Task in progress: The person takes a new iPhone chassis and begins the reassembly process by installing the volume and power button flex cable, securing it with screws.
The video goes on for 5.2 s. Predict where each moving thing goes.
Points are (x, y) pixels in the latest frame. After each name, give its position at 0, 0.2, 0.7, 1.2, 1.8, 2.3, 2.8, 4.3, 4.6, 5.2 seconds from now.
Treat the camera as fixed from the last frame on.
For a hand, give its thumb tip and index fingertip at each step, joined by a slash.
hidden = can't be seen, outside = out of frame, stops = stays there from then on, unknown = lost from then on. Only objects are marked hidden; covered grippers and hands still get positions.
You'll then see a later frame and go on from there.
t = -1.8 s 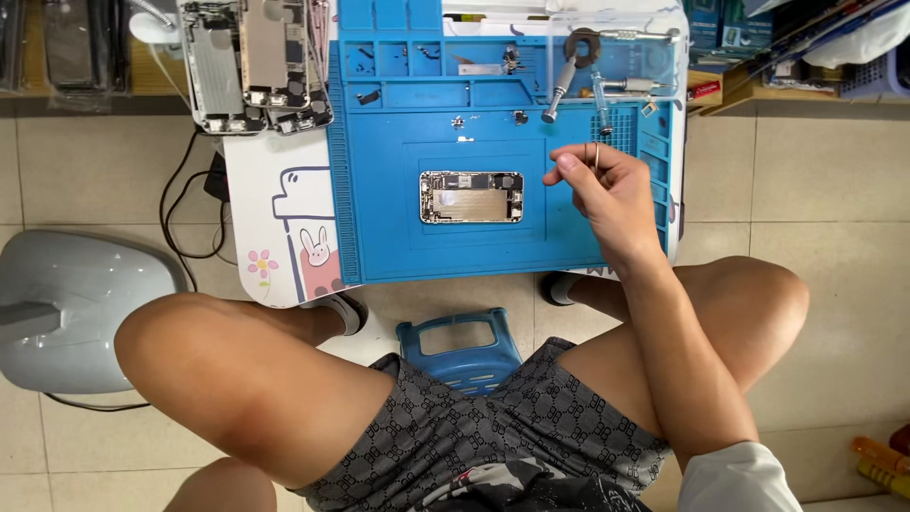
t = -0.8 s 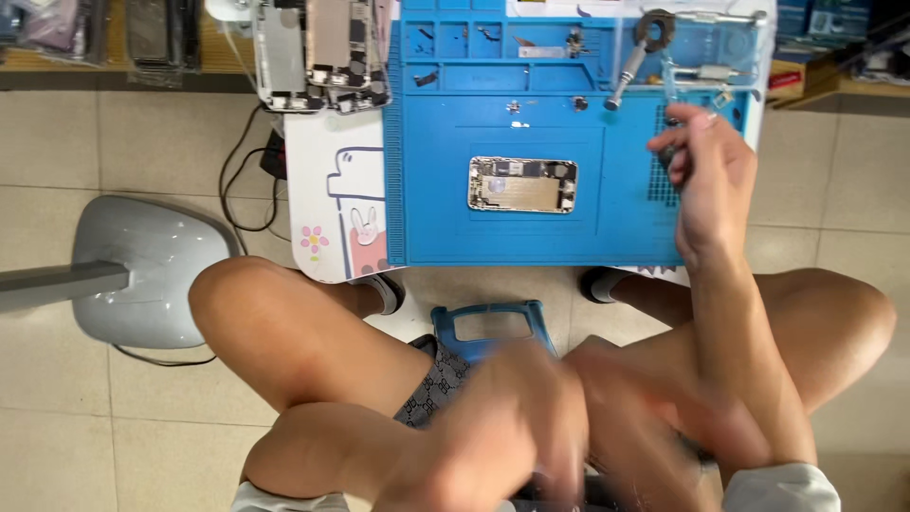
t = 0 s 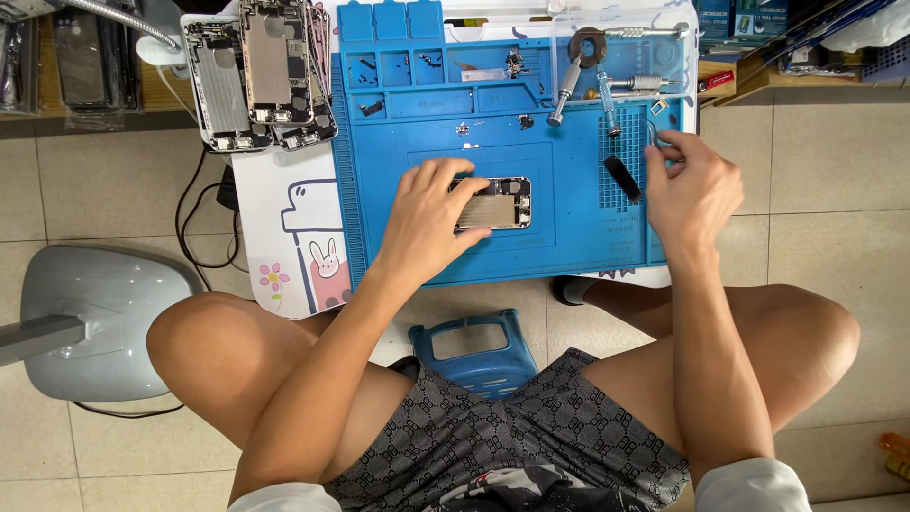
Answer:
L-shaped phone logic board: (493, 186) (493, 186) (493, 186) (493, 186) (493, 186) (493, 186) (484, 185) (462, 180) (467, 179) (471, 177)
curved metal tweezers: (654, 146) (643, 143) (630, 137) (626, 138) (623, 137) (593, 155) (593, 155) (593, 155) (593, 155) (623, 142)
left hand: (490, 234)/(484, 181) (478, 232)/(482, 188) (476, 232)/(478, 192) (478, 200)/(475, 182) (461, 185)/(472, 182) (457, 185)/(471, 182) (466, 185)/(469, 188) (438, 188)/(427, 181) (437, 187)/(428, 182) (444, 183)/(433, 177)
right hand: (653, 147)/(660, 135) (641, 137)/(643, 126) (637, 130)/(642, 121) (631, 135)/(640, 117) (629, 131)/(640, 115) (634, 135)/(630, 140) (494, 184)/(491, 189) (497, 177)/(492, 175) (501, 180)/(501, 166) (646, 137)/(642, 133)

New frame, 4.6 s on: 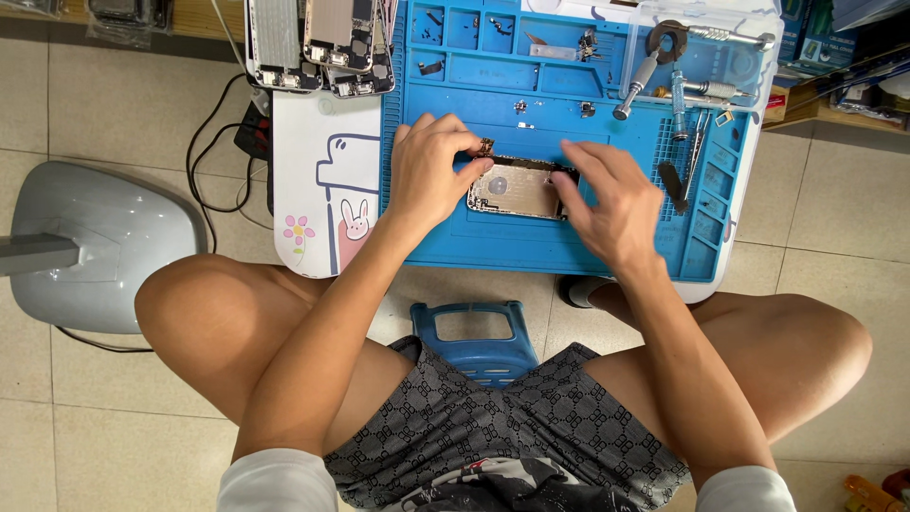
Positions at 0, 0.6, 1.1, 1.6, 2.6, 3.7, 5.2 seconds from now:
curved metal tweezers: (694, 158) (701, 146) (703, 152) (616, 205) (511, 166) (508, 169) (556, 173)
right hand: (560, 165)/(562, 151) (711, 146)/(707, 142) (708, 156)/(704, 154) (639, 185)/(633, 191) (515, 165)/(509, 164) (512, 165)/(508, 164) (551, 159)/(544, 164)

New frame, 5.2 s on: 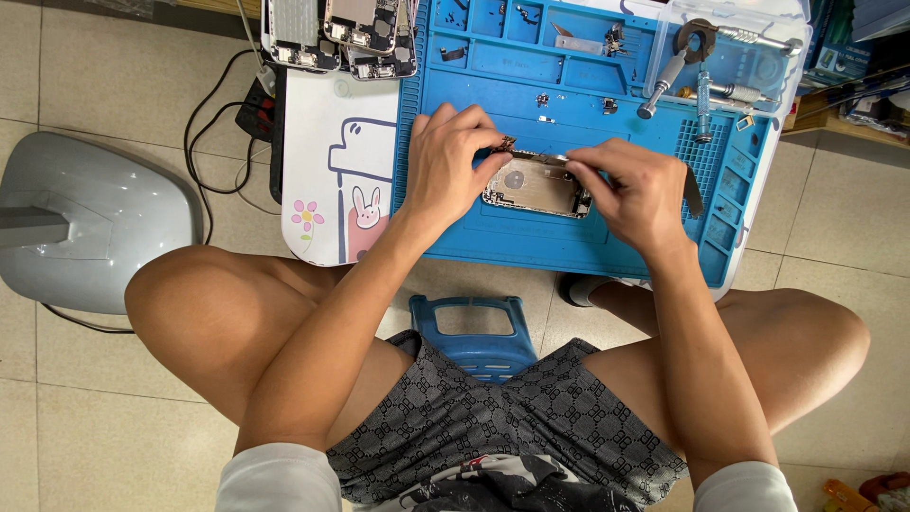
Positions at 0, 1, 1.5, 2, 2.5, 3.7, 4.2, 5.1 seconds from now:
L-shaped phone logic board: (536, 154) (521, 151) (518, 151) (517, 152) (518, 151) (519, 152) (524, 152) (533, 155)
curved metal tweezers: (591, 171) (554, 174) (552, 175) (543, 172) (554, 172) (558, 172) (561, 175) (588, 151)
right hand: (575, 156)/(568, 161) (538, 164)/(533, 159) (534, 160)/(531, 155) (530, 161)/(525, 157) (534, 154)/(526, 156) (534, 157)/(526, 160) (540, 167)/(531, 166) (593, 143)/(595, 145)

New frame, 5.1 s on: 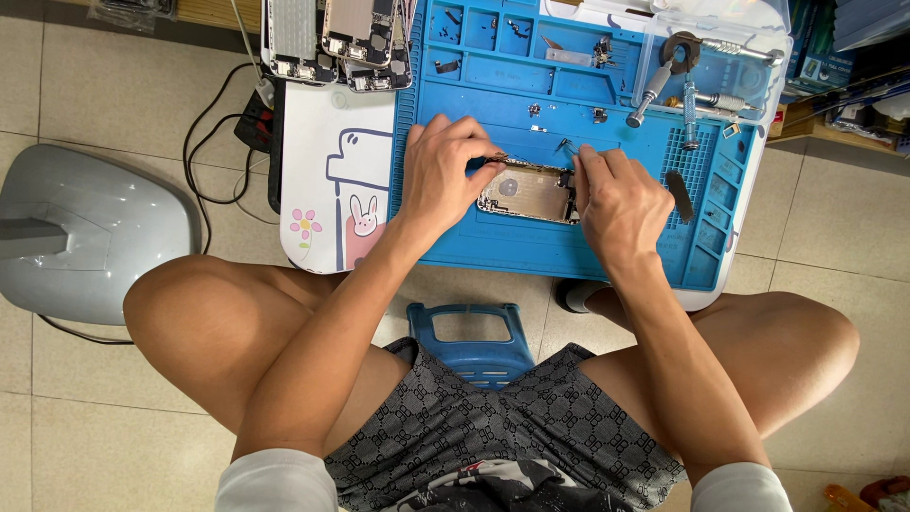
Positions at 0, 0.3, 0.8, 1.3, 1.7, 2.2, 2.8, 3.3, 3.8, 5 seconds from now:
L-shaped phone logic board: (526, 164) (526, 163) (527, 165) (529, 164) (529, 165) (530, 165) (533, 166) (559, 185) (600, 227) (608, 186)
curved metal tweezers: (579, 159) (579, 161) (582, 166) (592, 160) (596, 163) (600, 161) (614, 159) (635, 162) (658, 232) (628, 219)
left hand: (499, 161)/(499, 160) (498, 161)/(500, 160) (498, 162)/(499, 161) (498, 162)/(500, 161) (500, 163)/(498, 160) (500, 162)/(499, 162) (499, 160)/(500, 159) (535, 179)/(534, 178) (569, 207)/(578, 190) (528, 200)/(535, 182)
right hand: (583, 152)/(586, 154) (578, 156)/(583, 157) (575, 152)/(576, 154) (584, 144)/(581, 144) (589, 147)/(584, 150) (595, 147)/(588, 149) (601, 143)/(598, 142) (623, 166)/(601, 187) (619, 247)/(621, 245) (610, 207)/(615, 203)

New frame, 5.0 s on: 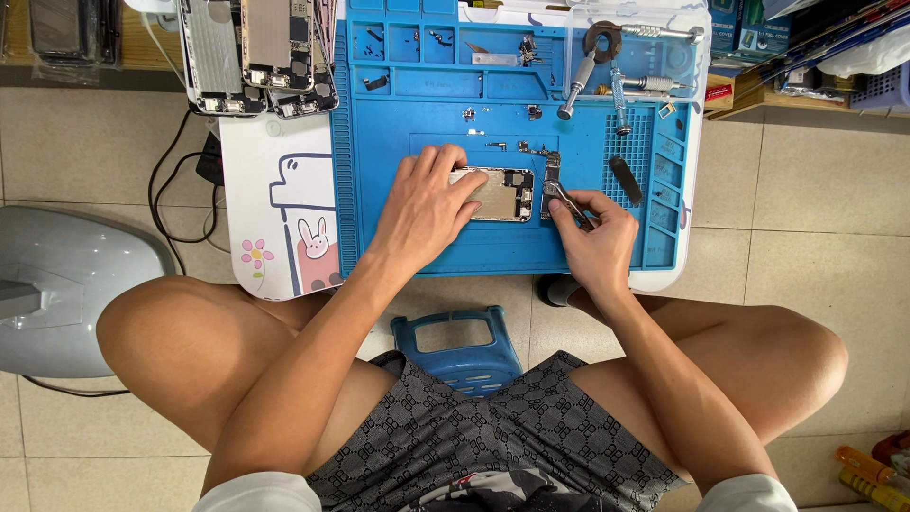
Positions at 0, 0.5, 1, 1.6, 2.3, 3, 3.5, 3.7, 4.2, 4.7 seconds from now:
curved metal tweezers: (574, 209) (582, 204) (571, 215) (571, 211) (570, 212) (568, 212) (612, 179) (614, 179) (604, 180) (594, 171)
left hand: (474, 203)/(478, 184) (473, 204)/(474, 190) (477, 194)/(466, 198) (481, 214)/(479, 182) (480, 225)/(481, 185) (473, 224)/(477, 185) (457, 228)/(450, 165) (448, 231)/(437, 168) (450, 233)/(445, 167) (457, 231)/(452, 167)
right hand: (555, 200)/(560, 195) (564, 195)/(568, 187) (548, 219)/(553, 194) (551, 211)/(553, 185) (560, 211)/(554, 194) (557, 214)/(554, 196) (610, 178)/(611, 173) (614, 175)/(617, 171) (605, 179)/(611, 173) (604, 171)/(615, 166)

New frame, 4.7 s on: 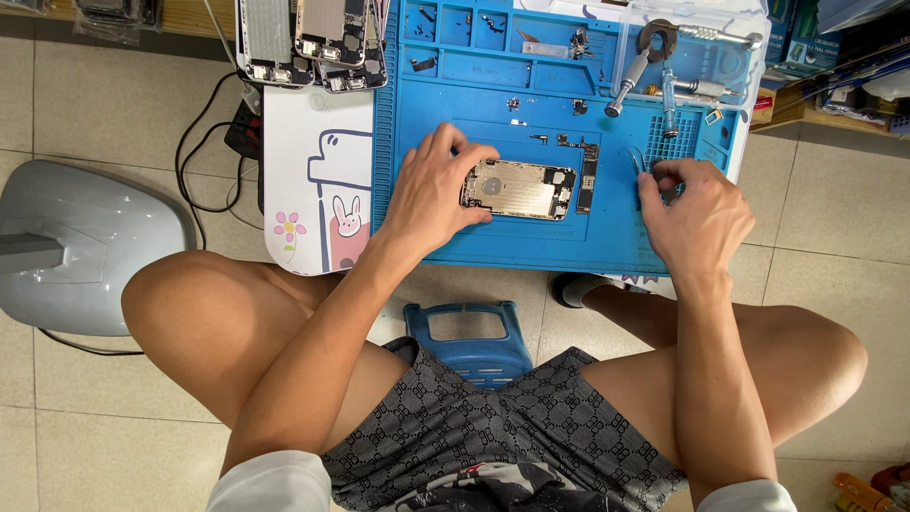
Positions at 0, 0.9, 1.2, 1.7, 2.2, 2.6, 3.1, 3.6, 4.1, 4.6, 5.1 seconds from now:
light blue precision screwdriver: (668, 102) (667, 101) (682, 91) (659, 135) (557, 158) (548, 158) (544, 158) (541, 158) (531, 155) (526, 156) (535, 158)
left hand: (490, 222)/(494, 157) (501, 217)/(497, 170) (502, 218)/(502, 174) (507, 222)/(512, 175) (510, 222)/(512, 177) (523, 227)/(519, 174) stops
right hand: (646, 174)/(657, 170) (652, 118)/(689, 84) (683, 100)/(691, 82) (694, 133)/(675, 122) (566, 145)/(573, 150) (554, 148)/(564, 149) (551, 149)/(560, 149) (543, 149)/(555, 149) (540, 142)/(535, 138) (533, 145)/(522, 115) (528, 145)/(530, 125)

